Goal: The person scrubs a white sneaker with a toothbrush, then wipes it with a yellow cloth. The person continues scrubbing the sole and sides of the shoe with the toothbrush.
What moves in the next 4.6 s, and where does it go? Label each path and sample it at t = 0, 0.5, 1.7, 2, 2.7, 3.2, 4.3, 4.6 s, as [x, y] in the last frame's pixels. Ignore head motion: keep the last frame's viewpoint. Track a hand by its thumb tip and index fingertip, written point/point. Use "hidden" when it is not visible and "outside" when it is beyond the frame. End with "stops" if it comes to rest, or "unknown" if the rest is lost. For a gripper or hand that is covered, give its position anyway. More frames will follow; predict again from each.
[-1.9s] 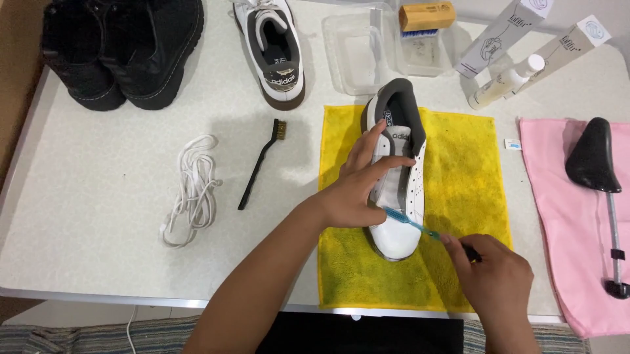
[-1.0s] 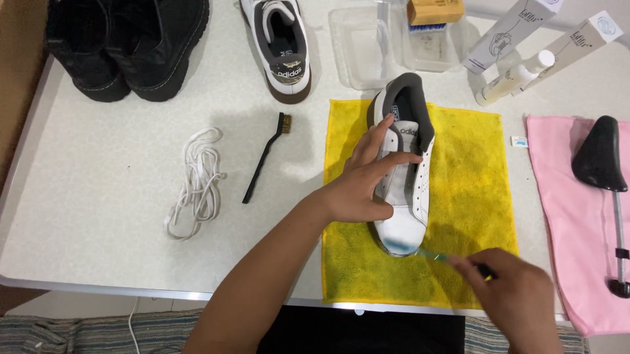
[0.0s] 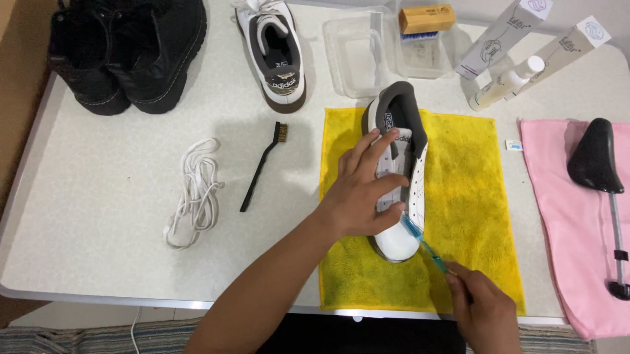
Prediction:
blue-green toothbrush: [431, 253] [422, 256] [432, 276] [416, 265] [406, 267] [432, 261] [446, 269] [448, 262]
left hand: [403, 205]/[403, 189] [394, 208]/[419, 191] [393, 209]/[422, 193] [391, 208]/[421, 193] [389, 209]/[419, 197] [391, 210]/[418, 195] [395, 245]/[418, 195] [398, 228]/[417, 195]
right hand: [449, 281]/[449, 264] [437, 286]/[433, 265] [439, 308]/[440, 290] [423, 296]/[423, 276] [415, 298]/[410, 275] [452, 288]/[447, 269] [458, 277]/[463, 274] [459, 275]/[464, 268]

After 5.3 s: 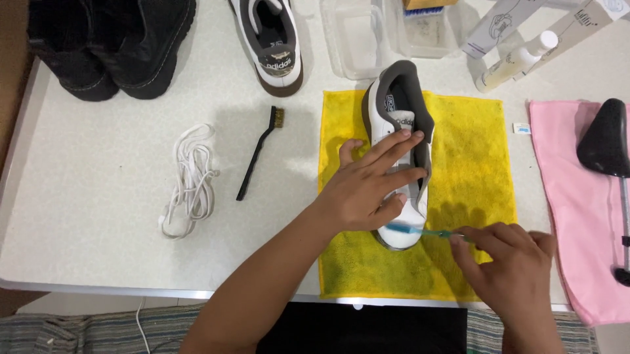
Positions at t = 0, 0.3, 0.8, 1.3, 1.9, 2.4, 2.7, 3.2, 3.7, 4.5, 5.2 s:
blue-green toothbrush: [439, 233] [425, 235] [454, 245] [458, 237] [458, 235] [437, 242] [438, 239] [419, 249] [412, 267] [442, 257] [451, 253]
left hand: [402, 195]/[421, 175] [402, 195]/[419, 176] [402, 198]/[420, 176] [401, 199]/[419, 176] [400, 199]/[418, 178] [400, 196]/[419, 174] [396, 195]/[414, 177] [392, 177]/[386, 186] [391, 179]/[389, 184] stops
right hand: [455, 236]/[461, 236] [439, 239]/[447, 237] [471, 246]/[470, 242] [469, 240]/[469, 236] [469, 238]/[466, 243] [450, 251]/[452, 245] [447, 256]/[450, 251] [428, 276]/[426, 250] [425, 297]/[424, 268] [447, 284]/[451, 261] [461, 277]/[463, 258]

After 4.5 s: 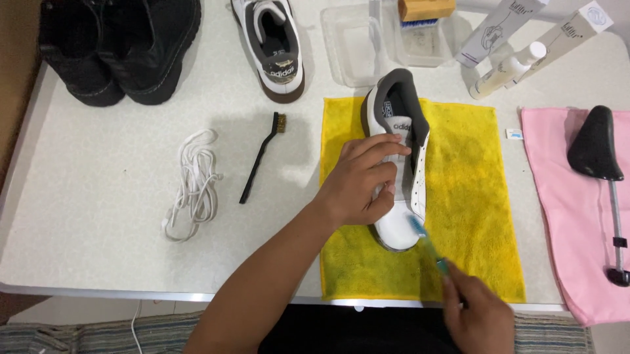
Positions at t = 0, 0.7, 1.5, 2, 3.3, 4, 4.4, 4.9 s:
blue-green toothbrush: [437, 259] [446, 255] [437, 265] [439, 270] [432, 225] [453, 245] [455, 240] [449, 248]
right hand: [443, 284]/[446, 262] [456, 278]/[457, 259] [443, 291]/[444, 269] [443, 298]/[444, 277] [454, 232]/[450, 226] [474, 259]/[461, 251] [473, 256]/[467, 242] [465, 264]/[451, 252]

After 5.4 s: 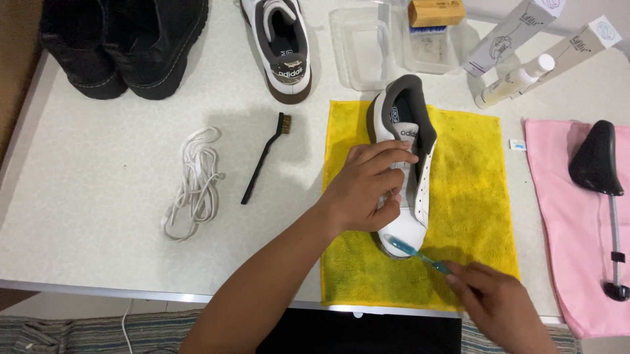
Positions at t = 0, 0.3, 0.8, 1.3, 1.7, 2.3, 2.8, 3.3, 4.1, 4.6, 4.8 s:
blue-green toothbrush: [433, 264] [424, 262] [429, 250] [443, 268] [432, 254] [409, 254] [406, 267] [405, 260] [433, 263] [433, 264] [419, 274]
right hand: [450, 283]/[442, 263] [431, 289]/[432, 256] [439, 276]/[437, 252] [454, 295]/[454, 270] [454, 280]/[442, 253] [414, 281]/[411, 250] [413, 303]/[409, 271] [413, 294]/[408, 266] [440, 286]/[436, 268] [437, 290]/[435, 268] [424, 297]/[421, 286]

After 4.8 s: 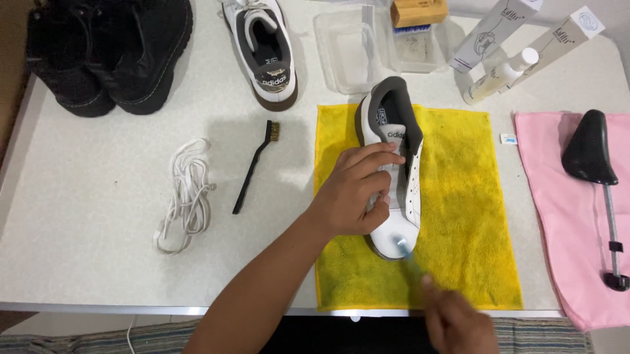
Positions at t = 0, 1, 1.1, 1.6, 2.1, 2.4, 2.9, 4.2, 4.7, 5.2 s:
blue-green toothbrush: [419, 273] [456, 251] [443, 262] [417, 276] [415, 278] [425, 265] [416, 257] [443, 264] [438, 270] [458, 243]
left hand: [383, 193]/[382, 197] [382, 197]/[380, 201] [384, 198]/[380, 201] [385, 197]/[381, 202] [384, 199]/[382, 201] [385, 198]/[382, 200] [385, 197]/[382, 198] [394, 257]/[394, 213] [396, 228]/[394, 215] [397, 225]/[394, 214]
right hand: [426, 296]/[422, 286] [459, 278]/[461, 251] [449, 289]/[447, 262] [420, 303]/[419, 283] [423, 305]/[420, 282] [431, 288]/[428, 273] [420, 285]/[415, 270] [446, 287]/[447, 265] [452, 288]/[449, 275] [466, 244]/[473, 253]

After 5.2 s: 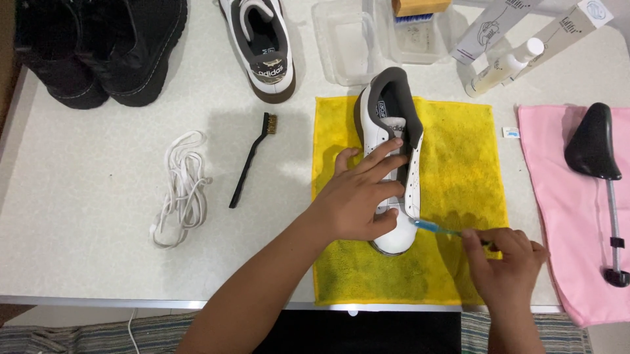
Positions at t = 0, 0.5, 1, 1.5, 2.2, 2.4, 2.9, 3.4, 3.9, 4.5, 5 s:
blue-green toothbrush: [457, 233] [456, 231] [453, 234] [440, 236] [425, 249] [437, 233] [433, 247] [425, 240] [454, 255] [427, 264] [442, 256]
left hand: [395, 215]/[392, 204] [396, 209]/[393, 204] [396, 208]/[392, 205] [396, 203]/[387, 207] stops
right hand: [465, 234]/[472, 244] [463, 230]/[473, 239] [460, 235]/[472, 241] [445, 238]/[455, 247] [426, 256]/[444, 267] [443, 238]/[458, 250] [438, 262]/[443, 252] [428, 254]/[432, 245] [459, 276]/[463, 260] [435, 278]/[437, 283] [450, 270]/[452, 269]

